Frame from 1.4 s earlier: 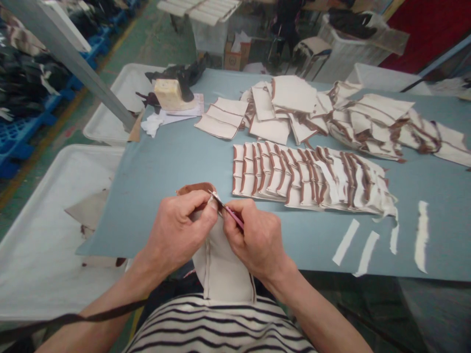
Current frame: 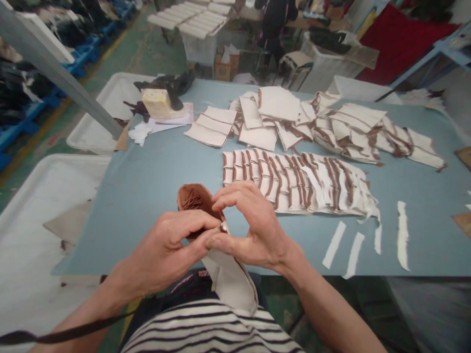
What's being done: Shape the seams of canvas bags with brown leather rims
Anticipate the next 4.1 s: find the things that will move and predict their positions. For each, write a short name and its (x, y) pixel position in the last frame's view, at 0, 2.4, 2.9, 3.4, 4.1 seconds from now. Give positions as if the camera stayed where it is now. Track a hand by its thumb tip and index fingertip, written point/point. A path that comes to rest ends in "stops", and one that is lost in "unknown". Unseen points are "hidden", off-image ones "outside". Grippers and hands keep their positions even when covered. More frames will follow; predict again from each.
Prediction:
canvas bag with brown leather rim: (221, 255) hidden hidden (225, 221) (178, 242)
white fabric strip: (312, 182) (324, 160) (314, 162) (301, 162) (140, 266)
right hand: (198, 236)/(213, 218) (302, 169)/(308, 167) (303, 164)/(308, 163) (293, 166)/(289, 179) (196, 225)/(207, 238)

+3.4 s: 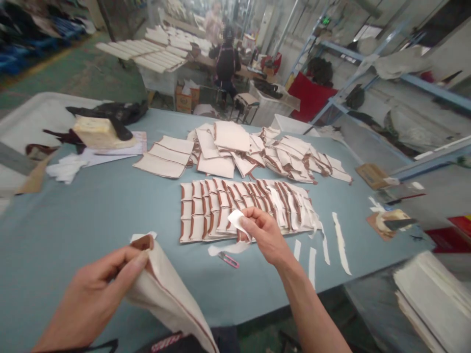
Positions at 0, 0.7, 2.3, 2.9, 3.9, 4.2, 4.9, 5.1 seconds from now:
canvas bag with brown leather rim: (168, 292) outside outside outside outside outside outside outside
white fabric strip: (237, 224) (124, 328) (129, 342) (130, 346) outside outside outside outside
left hand: (148, 253)/(147, 274) (73, 343)/outside (105, 330)/outside outside outside outside outside outside
right hand: (239, 215)/(241, 223) (99, 342)/(124, 350) (110, 352)/outside outside (115, 340)/outside (147, 299)/(158, 306) outside outside

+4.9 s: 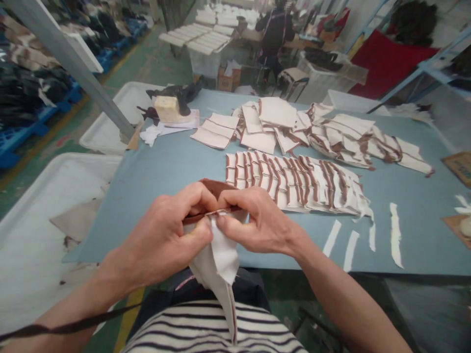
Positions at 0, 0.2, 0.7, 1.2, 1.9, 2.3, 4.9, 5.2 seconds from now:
canvas bag with brown leather rim: (215, 250) (212, 252) (208, 259) (212, 253) (206, 258) (197, 255) hidden hidden
white fabric strip: (224, 251) (220, 252) (210, 262) (217, 277) (204, 292) (193, 298) hidden hidden
canvas bag with brown leather rim: (231, 169) (231, 169) (231, 169) (231, 169) (231, 169) (231, 169) (220, 168) (200, 189)
left hand: (205, 220)/(212, 222) (202, 217)/(218, 220) (197, 230)/(215, 232) (211, 233)/(192, 249) (201, 246)/(173, 269) (200, 243)/(173, 270) (220, 174)/(218, 181) (191, 187)/(191, 193)
right hand: (219, 218)/(231, 224) (220, 220)/(229, 225) (214, 227)/(217, 230) (222, 234)/(222, 246) (218, 248)/(222, 259) (193, 252)/(217, 256) (244, 185)/(244, 186) unknown

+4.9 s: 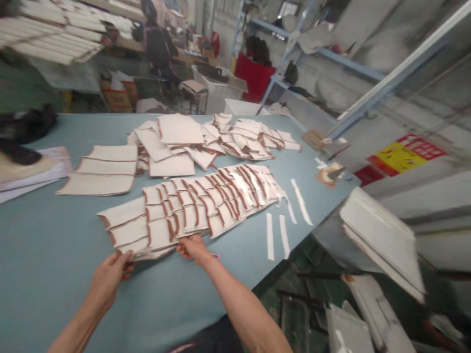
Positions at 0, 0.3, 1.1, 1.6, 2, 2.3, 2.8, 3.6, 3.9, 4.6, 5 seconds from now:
canvas bag with brown leather rim: (131, 229) (99, 285) outside outside outside outside outside outside outside outside outside
left hand: (130, 242)/(131, 252) (67, 305)/(74, 310) outside outside outside outside outside outside outside outside outside

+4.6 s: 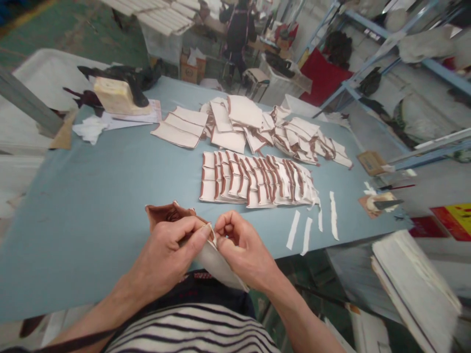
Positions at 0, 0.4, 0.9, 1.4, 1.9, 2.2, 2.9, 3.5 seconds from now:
canvas bag with brown leather rim: (210, 253) (217, 252) (240, 254) (287, 254) (300, 257) (302, 264) (314, 276) (321, 282)
left hand: (209, 226)/(207, 248) (218, 226)/(215, 248) (239, 229)/(229, 250) (287, 232)/(272, 254) (299, 241)/(288, 255) (297, 244)/(287, 257) (302, 251)/(301, 273) (300, 257)/(299, 277)
right hand: (215, 239)/(217, 234) (223, 235)/(225, 241) (240, 235)/(245, 243) (278, 236)/(285, 243) (293, 241)/(302, 247) (291, 244)/(301, 249) (309, 255)/(307, 252) (307, 293)/(314, 259)

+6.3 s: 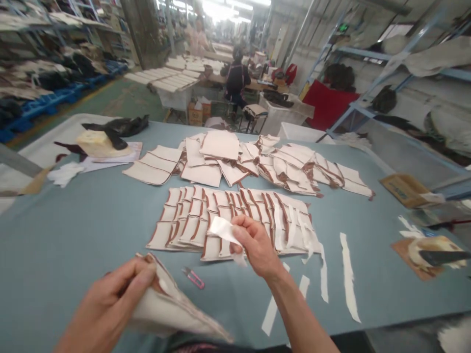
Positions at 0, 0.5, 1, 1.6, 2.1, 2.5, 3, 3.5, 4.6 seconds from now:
white fabric strip: (227, 233) outside outside outside outside outside outside outside outside
right hand: (231, 225)/(228, 232) (141, 336)/(167, 334) outside outside outside outside outside outside outside

